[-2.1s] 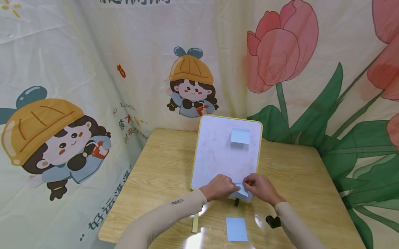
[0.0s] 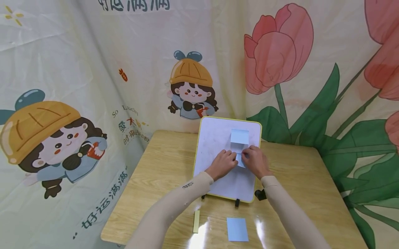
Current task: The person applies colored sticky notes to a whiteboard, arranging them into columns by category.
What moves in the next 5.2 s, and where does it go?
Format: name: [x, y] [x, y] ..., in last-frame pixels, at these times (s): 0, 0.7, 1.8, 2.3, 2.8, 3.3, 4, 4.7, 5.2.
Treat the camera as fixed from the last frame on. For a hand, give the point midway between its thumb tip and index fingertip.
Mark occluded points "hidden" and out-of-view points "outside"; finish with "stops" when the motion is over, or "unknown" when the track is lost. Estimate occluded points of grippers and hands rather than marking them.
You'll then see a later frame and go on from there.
left hand: [234, 162] [235, 163] [235, 165] [236, 156] [230, 152] [229, 152] [231, 151] [232, 145] [233, 139]
right hand: [241, 155] [242, 155] [242, 155] [243, 155] [243, 156] [243, 156] [242, 155] [245, 146] [246, 141]

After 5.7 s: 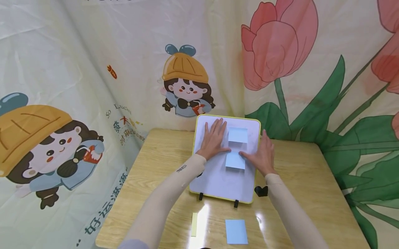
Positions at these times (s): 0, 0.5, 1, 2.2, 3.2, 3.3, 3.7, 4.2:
left hand: [228, 136] [224, 137] [230, 138] [218, 138] [191, 180] [192, 186] [191, 210] [188, 231]
right hand: [252, 141] [257, 143] [248, 140] [258, 144] [235, 189] [228, 193] [205, 213] [193, 239]

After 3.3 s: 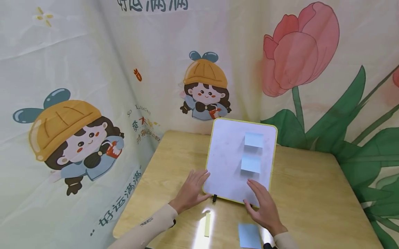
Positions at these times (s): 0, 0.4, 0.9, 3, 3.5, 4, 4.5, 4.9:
narrow yellow sticky note: [208, 224] [208, 224] [208, 224] [208, 224] [208, 227] [208, 231] [209, 234] [210, 234]
left hand: [208, 185] [207, 208] [203, 229] [206, 232] [204, 228] [208, 228] stops
right hand: [245, 193] [223, 212] [209, 236] outside [201, 247] [203, 246] [212, 237] [212, 227]

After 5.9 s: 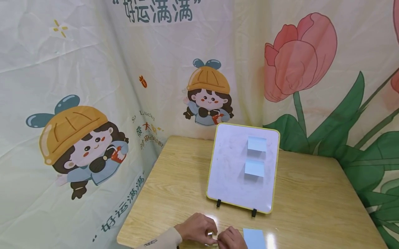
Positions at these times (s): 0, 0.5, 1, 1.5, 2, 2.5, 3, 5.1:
narrow yellow sticky note: [214, 237] [214, 239] [214, 235] [213, 233] [214, 232] [214, 230] hidden [214, 215]
left hand: [214, 240] [215, 237] [214, 233] [214, 233] [215, 232] [214, 230] [213, 230] [219, 214]
right hand: [216, 241] [216, 241] [212, 248] stops

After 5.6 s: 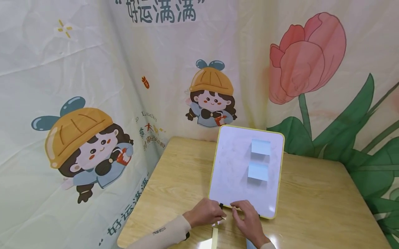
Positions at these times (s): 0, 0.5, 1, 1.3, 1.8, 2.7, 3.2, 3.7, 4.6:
narrow yellow sticky note: [219, 221] [224, 221] [225, 221] [226, 221] [229, 207] [231, 181] [232, 166] [234, 155] [235, 143]
left hand: [223, 218] [227, 220] [226, 221] [227, 222] [228, 212] [228, 188] [229, 173] [232, 163] [236, 149]
right hand: [230, 209] [222, 217] [226, 220] [227, 219] [230, 204] [232, 178] [233, 164] [234, 153] [236, 140]

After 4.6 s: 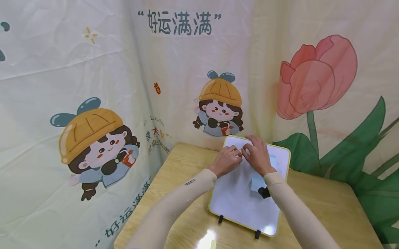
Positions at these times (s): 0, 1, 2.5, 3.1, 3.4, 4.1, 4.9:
left hand: [241, 160] [241, 157] [240, 157] [239, 154] [239, 141] stops
right hand: [241, 150] [240, 149] [240, 147] [245, 140] [244, 140] [244, 141] [247, 141]

